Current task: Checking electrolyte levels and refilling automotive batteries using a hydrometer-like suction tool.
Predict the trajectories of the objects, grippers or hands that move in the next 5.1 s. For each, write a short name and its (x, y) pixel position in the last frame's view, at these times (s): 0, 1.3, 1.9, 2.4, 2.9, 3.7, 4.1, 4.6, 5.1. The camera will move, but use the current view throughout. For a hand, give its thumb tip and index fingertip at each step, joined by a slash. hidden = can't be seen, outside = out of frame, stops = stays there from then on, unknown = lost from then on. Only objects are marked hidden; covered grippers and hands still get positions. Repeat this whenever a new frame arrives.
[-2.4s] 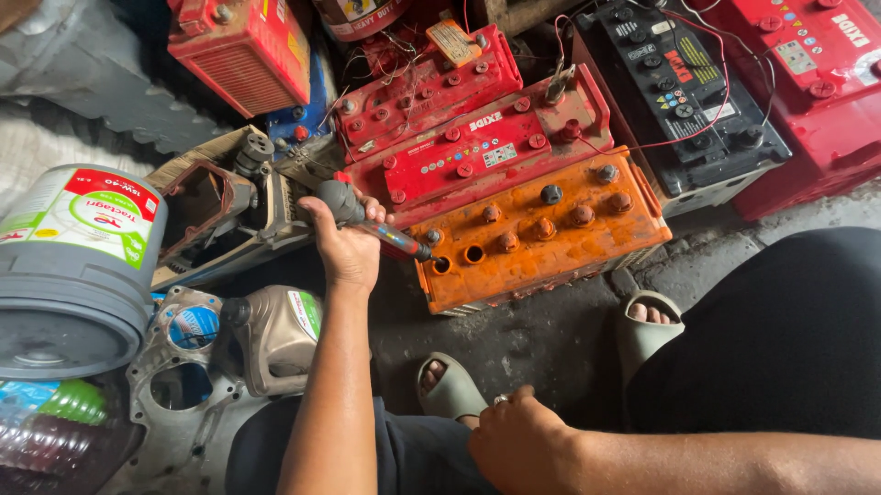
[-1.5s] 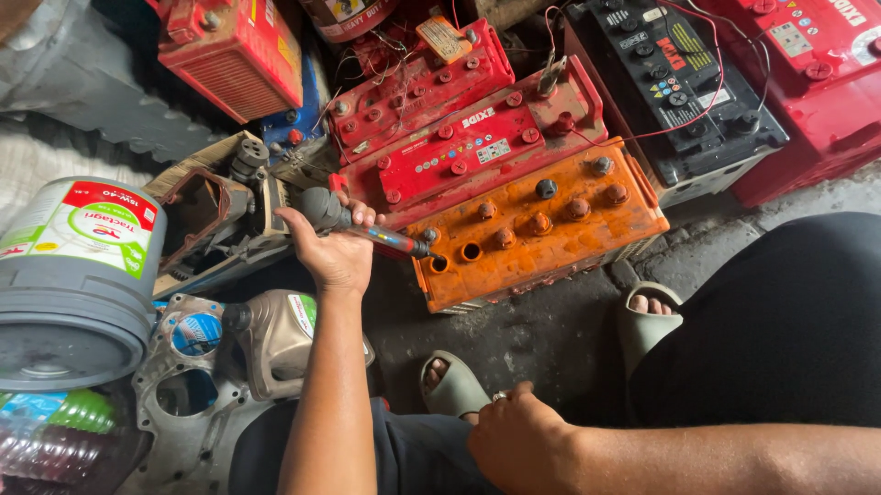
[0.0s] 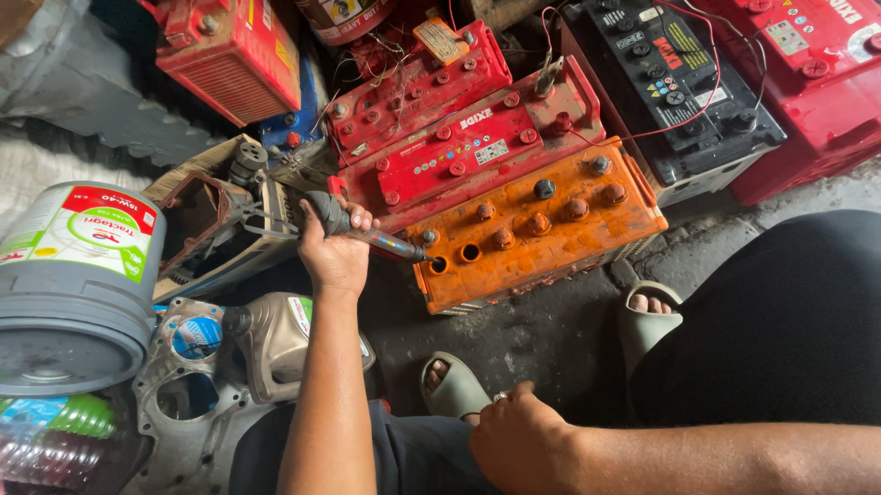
hydrometer with black rubber bulb: (361, 231) (354, 230) (340, 240) (317, 235) (294, 231) (298, 222) (290, 220) (276, 232) (302, 224)
black battery cap: (544, 188) (544, 188) (544, 188) (544, 188) (544, 188) (541, 182) (435, 259) (431, 270) (421, 274)
orange battery cap: (486, 210) (486, 210) (486, 210) (490, 214) (468, 254) (476, 245) stops
left hand: (297, 202)/(340, 207) (300, 198)/(335, 207) (285, 201)/(325, 206) (268, 195)/(310, 196) (249, 193)/(301, 212) (242, 192)/(297, 195) (236, 192)/(294, 200) (219, 203)/(273, 203) (255, 192)/(304, 205)
right hand: (502, 468)/(490, 421) (490, 456)/(479, 424) (485, 283)/(492, 253) (478, 230)/(473, 219) (467, 260)/(453, 261) (543, 189)/(533, 175) (450, 260)/(431, 250) (453, 268)/(436, 266) (434, 278)/(434, 248)

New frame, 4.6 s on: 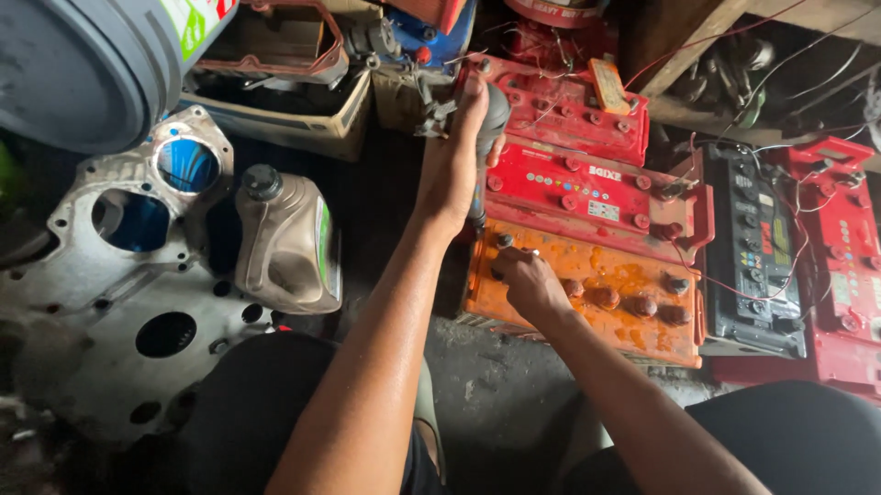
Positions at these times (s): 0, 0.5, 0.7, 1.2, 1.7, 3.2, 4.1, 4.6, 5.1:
hydrometer with black rubber bulb: (483, 151) (501, 162) (559, 156) (739, 169) (814, 178) outside outside outside outside
black battery cap: (498, 272) (499, 273) (499, 273) (513, 269) (525, 266) (515, 268) (522, 269) (511, 269) (512, 264)
left hand: (472, 83)/(496, 122) (500, 100)/(509, 145) (567, 106)/(578, 138) (678, 230)/(642, 138) (521, 265)/(515, 262) (500, 264)/(515, 262) (508, 267)/(526, 266) (506, 265)/(500, 262) (508, 263)/(505, 248)
right hand: (511, 282)/(497, 270) (497, 281)/(513, 255) (562, 221)/(577, 175) (713, 195)/(772, 117) (778, 192)/outside outside outside outside outside

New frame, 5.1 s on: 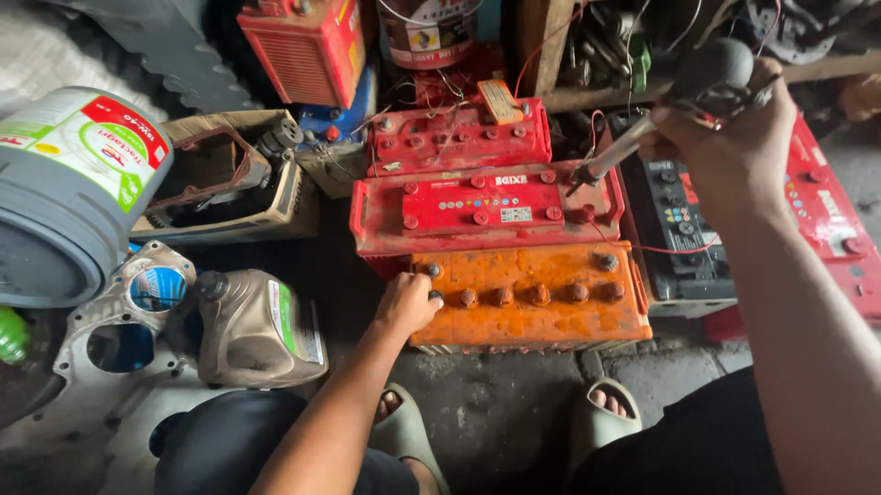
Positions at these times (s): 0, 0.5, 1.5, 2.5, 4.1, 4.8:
hydrometer with black rubber bulb: (654, 124) (623, 134) (632, 134) (627, 138) (661, 108) (606, 179)
orange battery cap: (468, 297) (468, 297) (468, 297) (468, 297) (468, 277) (465, 289)
left hand: (436, 296)/(431, 283) (445, 287)/(439, 273) (436, 289)/(440, 285) (428, 294)/(432, 289) (476, 275)/(463, 263) unknown
right hand: (664, 113)/(702, 77) (625, 133)/(664, 91) (624, 136)/(664, 97) (620, 143)/(656, 97) (639, 134)/(676, 77) (606, 187)/(631, 130)

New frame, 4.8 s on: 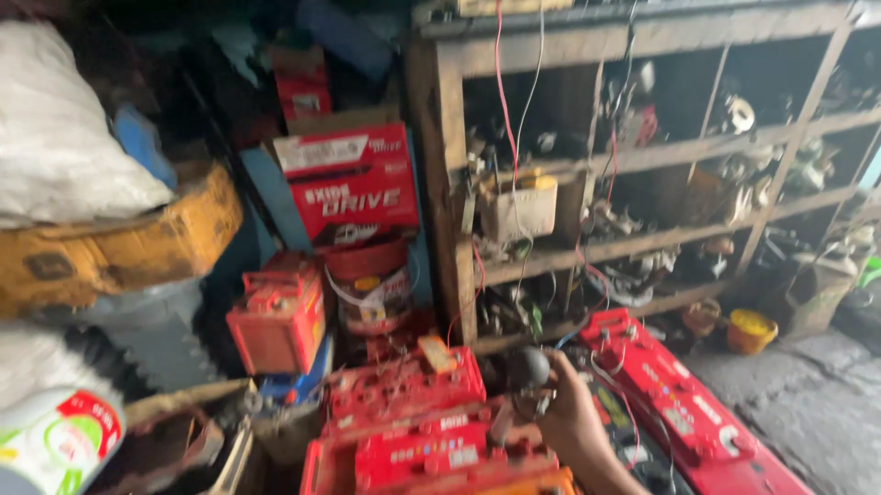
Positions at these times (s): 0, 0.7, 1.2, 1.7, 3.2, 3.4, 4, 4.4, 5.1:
hydrometer with black rubber bulb: (519, 396) (515, 381) (513, 380) (514, 380) (519, 384) (521, 387) (535, 376) (563, 363) (552, 377)
right hand: (521, 402)/(523, 361) (507, 386)/(522, 358) (508, 384)/(521, 353) (508, 383)/(525, 359) (515, 385)/(529, 357) (520, 390)/(529, 356) (531, 380)/(543, 346) (559, 365)/(574, 340) (546, 374)/(562, 348)

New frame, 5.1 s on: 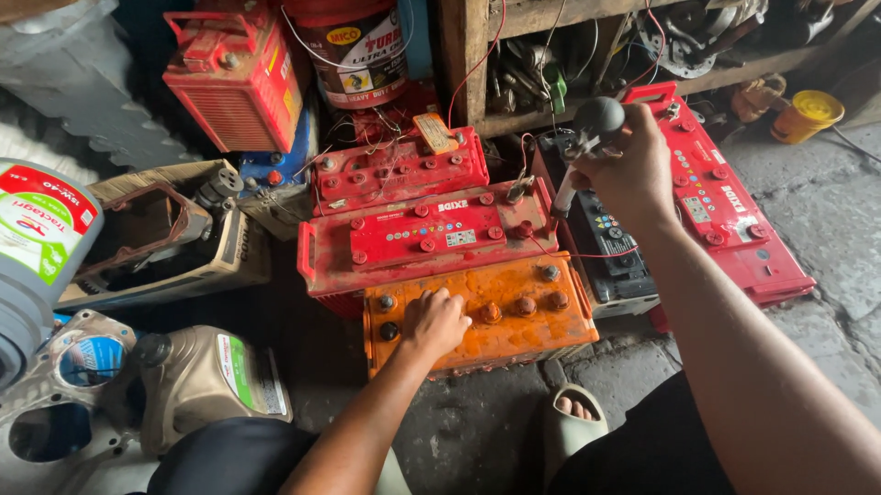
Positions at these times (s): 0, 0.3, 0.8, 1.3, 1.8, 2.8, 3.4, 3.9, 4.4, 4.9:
hydrometer with black rubber bulb: (581, 158) (562, 181) (578, 160) (583, 156) (580, 156) (589, 156) stops
left hand: (467, 321)/(457, 311) (460, 319)/(454, 312) (456, 319)/(464, 311) (449, 318)/(455, 314) (444, 314)/(459, 316) (502, 317)/(492, 317) (488, 323)/(495, 302) (480, 315)/(499, 304) (481, 316)/(495, 312) (494, 316)/(482, 312)
right hand: (574, 155)/(604, 119) (553, 175)/(578, 143) (578, 157)/(600, 120) (582, 150)/(606, 117) (578, 152)/(603, 119) (585, 157)/(615, 119) stops

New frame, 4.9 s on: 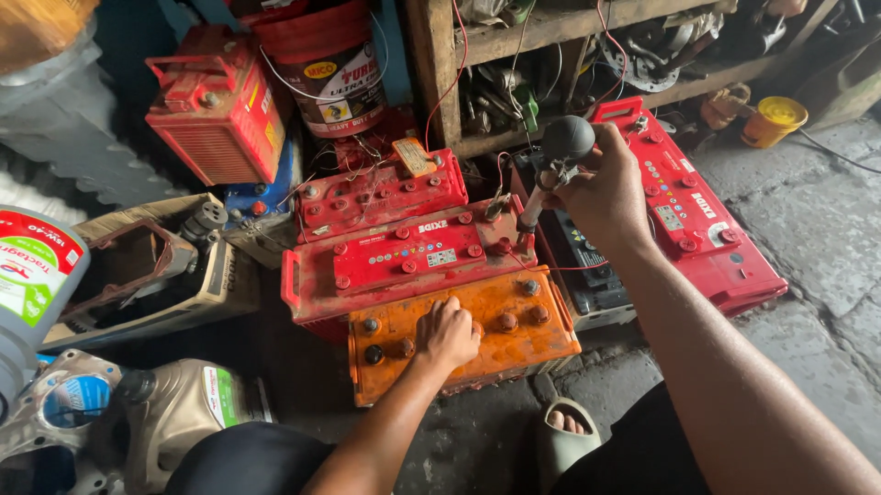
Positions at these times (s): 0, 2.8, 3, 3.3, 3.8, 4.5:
hydrometer with black rubber bulb: (549, 176) (522, 157) (490, 162) (528, 168) (531, 178) (536, 180)
right hand: (546, 175)/(569, 139) (525, 171)/(561, 138) (501, 175)/(533, 131) (541, 160)/(548, 123) (531, 181)/(546, 143) (533, 182)/(551, 144)

